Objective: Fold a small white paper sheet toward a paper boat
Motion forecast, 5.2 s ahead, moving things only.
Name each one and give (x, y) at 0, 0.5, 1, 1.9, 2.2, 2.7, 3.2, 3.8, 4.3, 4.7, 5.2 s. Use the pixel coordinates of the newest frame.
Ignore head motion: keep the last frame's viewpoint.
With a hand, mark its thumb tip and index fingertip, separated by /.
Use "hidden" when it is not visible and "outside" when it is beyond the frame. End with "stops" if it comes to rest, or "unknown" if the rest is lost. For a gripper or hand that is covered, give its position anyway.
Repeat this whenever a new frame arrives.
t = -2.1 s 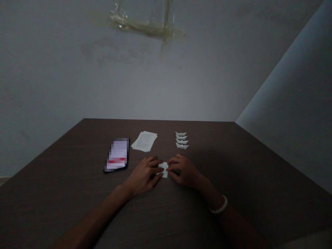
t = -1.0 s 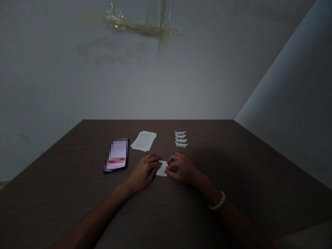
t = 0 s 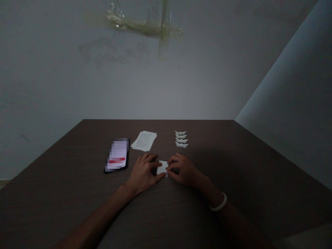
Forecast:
left hand: (164, 174)/(162, 166) (166, 174)/(162, 165) (165, 171)/(162, 165) (161, 175)/(167, 174) (161, 180)/(168, 175) (161, 180)/(165, 178) (162, 180)/(165, 178) (163, 173)/(164, 175) (163, 170)/(161, 165) (160, 166)/(159, 163) (155, 161)/(157, 162)
right hand: (168, 172)/(167, 172) (170, 172)/(166, 172) (171, 171)/(167, 172) (168, 166)/(170, 167) (169, 165)/(170, 167) (168, 168)/(169, 166) (174, 159)/(174, 161) (171, 163)/(171, 160) (170, 163)/(169, 164) stops

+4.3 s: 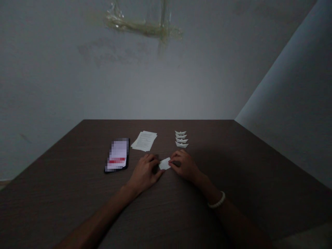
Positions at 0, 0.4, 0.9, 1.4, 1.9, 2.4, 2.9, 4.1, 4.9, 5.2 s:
left hand: (163, 170)/(161, 165) (160, 166)/(159, 163) (155, 161)/(157, 162) (162, 168)/(160, 162) (161, 167)/(160, 162) (158, 169)/(161, 163) (160, 174)/(164, 172) (157, 172)/(162, 171) (158, 176)/(163, 176) (158, 176)/(163, 175)
right hand: (170, 163)/(169, 164) (169, 163)/(169, 164) (170, 163)/(169, 164) (170, 163)/(168, 159) (168, 167)/(167, 156) (169, 165)/(169, 165) (173, 166)/(167, 167) (172, 167)/(167, 168) (169, 170)/(166, 162) (169, 170)/(166, 161)

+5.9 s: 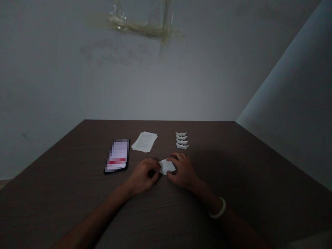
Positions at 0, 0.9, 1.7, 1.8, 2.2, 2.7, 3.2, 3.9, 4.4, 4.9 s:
left hand: (158, 173)/(161, 173) (160, 166)/(160, 169) (160, 167)/(160, 169) (159, 167)/(160, 169) (160, 167)/(161, 168) (157, 167)/(159, 168) stops
right hand: (169, 172)/(167, 160) (166, 174)/(167, 166) (166, 174)/(167, 166) (166, 173)/(167, 166) (164, 173)/(167, 166) (164, 173)/(167, 166) (163, 174)/(161, 171) (165, 181)/(164, 182) (165, 180)/(161, 178) (165, 181)/(158, 174)

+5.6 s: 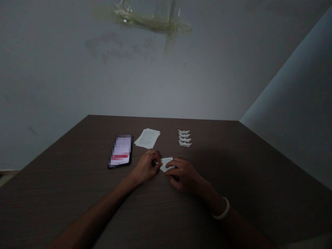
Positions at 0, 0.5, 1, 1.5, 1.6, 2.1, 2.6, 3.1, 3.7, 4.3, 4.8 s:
left hand: (160, 164)/(161, 164) (161, 168)/(161, 164) (158, 166)/(162, 162) (154, 164)/(160, 161) (153, 164)/(160, 161) (152, 162)/(159, 162) (151, 161)/(159, 161) (151, 162)/(160, 161) (156, 163)/(159, 161) (160, 169)/(163, 169) (161, 169)/(164, 170)
right hand: (170, 178)/(165, 177) (170, 179)/(164, 175) (170, 179)/(164, 177) (169, 179)/(164, 177) (169, 179)/(164, 177) (164, 175)/(163, 173) (165, 175)/(157, 167) (164, 176)/(156, 165) (170, 177)/(164, 175) (179, 169)/(168, 162) (173, 171)/(168, 170)

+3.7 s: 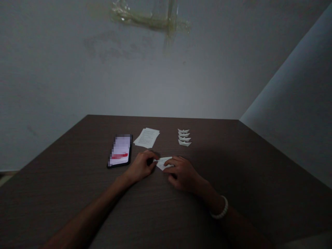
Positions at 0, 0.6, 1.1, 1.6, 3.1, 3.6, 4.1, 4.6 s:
left hand: (155, 162)/(159, 160) (160, 168)/(163, 168) (161, 168)/(163, 170) (158, 172)/(169, 171) (160, 176)/(169, 176) stops
right hand: (170, 176)/(163, 175) (179, 168)/(168, 162) (173, 170)/(168, 169) (173, 168)/(169, 168) (169, 164)/(171, 165) (169, 164)/(171, 164) (169, 164)/(170, 164) (169, 163)/(170, 161)

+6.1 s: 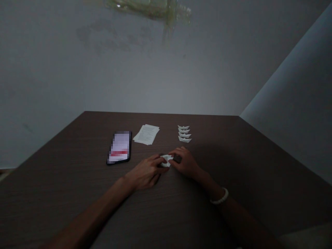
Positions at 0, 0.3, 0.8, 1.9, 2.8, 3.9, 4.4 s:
right hand: (170, 161)/(168, 156) (170, 161)/(168, 157) (169, 159)/(167, 156) (171, 164)/(171, 164) stops

